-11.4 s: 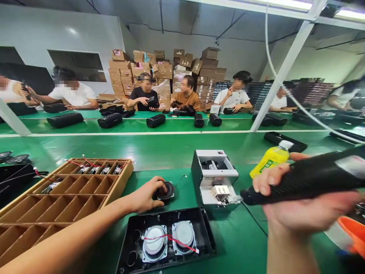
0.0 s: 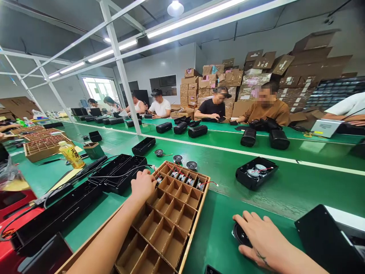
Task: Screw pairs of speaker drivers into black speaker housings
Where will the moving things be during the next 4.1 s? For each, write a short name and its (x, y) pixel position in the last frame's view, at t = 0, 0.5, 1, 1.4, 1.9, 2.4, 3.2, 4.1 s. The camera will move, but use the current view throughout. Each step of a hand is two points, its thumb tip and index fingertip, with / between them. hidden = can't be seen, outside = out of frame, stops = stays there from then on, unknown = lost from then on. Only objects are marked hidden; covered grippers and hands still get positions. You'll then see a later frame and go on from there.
speaker driver with red wire: (242, 233) (245, 223) (269, 220) (307, 256) outside outside outside outside
speaker driver with red wire: (158, 180) (159, 179) (189, 187) (229, 236) (227, 232) (250, 248) outside outside
left hand: (156, 182)/(153, 176) (158, 177)/(155, 172) (185, 170)/(180, 179) (240, 231)/(234, 225) (230, 239)/(225, 226) (239, 253)/(243, 226) outside outside
right hand: (247, 244)/(235, 223) (250, 235)/(242, 219) (270, 224)/(270, 214) (307, 259)/(307, 246) outside/(287, 273) outside/(314, 269) outside outside

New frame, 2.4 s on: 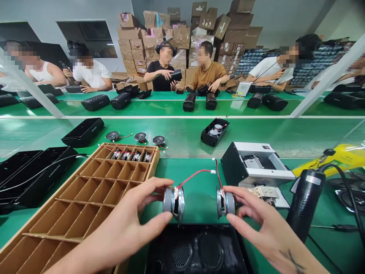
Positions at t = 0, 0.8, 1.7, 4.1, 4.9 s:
black electric screwdriver: (305, 204) (305, 204) (305, 204) (305, 204) (351, 220)
speaker driver with red wire: (225, 202) (217, 262) (213, 249) hidden hidden
speaker driver with red wire: (173, 202) (183, 258) (183, 249) hidden hidden
speaker driver with red wire: (159, 141) (159, 141) (159, 141) (190, 140) (202, 168)
left hand: (168, 210)/(173, 184) (179, 273)/(192, 238) (184, 269)/(188, 250) (190, 146)/(189, 139) (204, 168)/(199, 164)
right hand: (228, 209)/(222, 188) outside/(215, 250) (218, 259)/(207, 243) unknown

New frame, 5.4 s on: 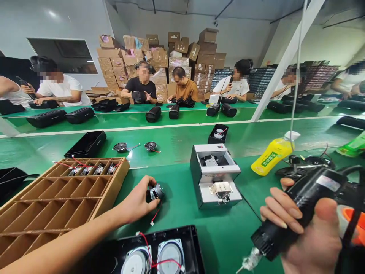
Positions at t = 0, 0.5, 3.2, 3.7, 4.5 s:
black electric screwdriver: (299, 209) (280, 197) (232, 206) (230, 184) (223, 189)
black speaker housing: (153, 255) (153, 255) (175, 261) stops
left hand: (158, 198)/(156, 186) (153, 195)/(160, 183) outside/(190, 254) outside/(191, 253) outside/(191, 254)
right hand: (326, 199)/(287, 187) (304, 185)/(270, 174) (236, 184)/(233, 168) (245, 189)/(209, 174) (234, 195)/(201, 180)

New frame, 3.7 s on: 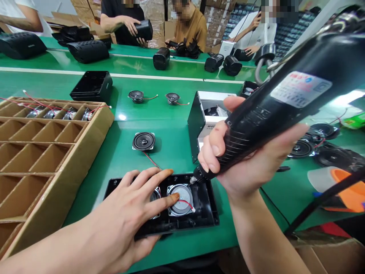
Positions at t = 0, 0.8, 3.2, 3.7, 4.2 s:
black electric screwdriver: (274, 107) (266, 108) hidden (174, 132) (175, 130)
black speaker housing: (163, 203) (163, 203) (158, 206) (151, 210) (149, 210)
left hand: (146, 226)/(180, 198) (145, 228)/(181, 199) (147, 245)/(173, 205) (147, 240)/(173, 202) (149, 239)/(173, 200)

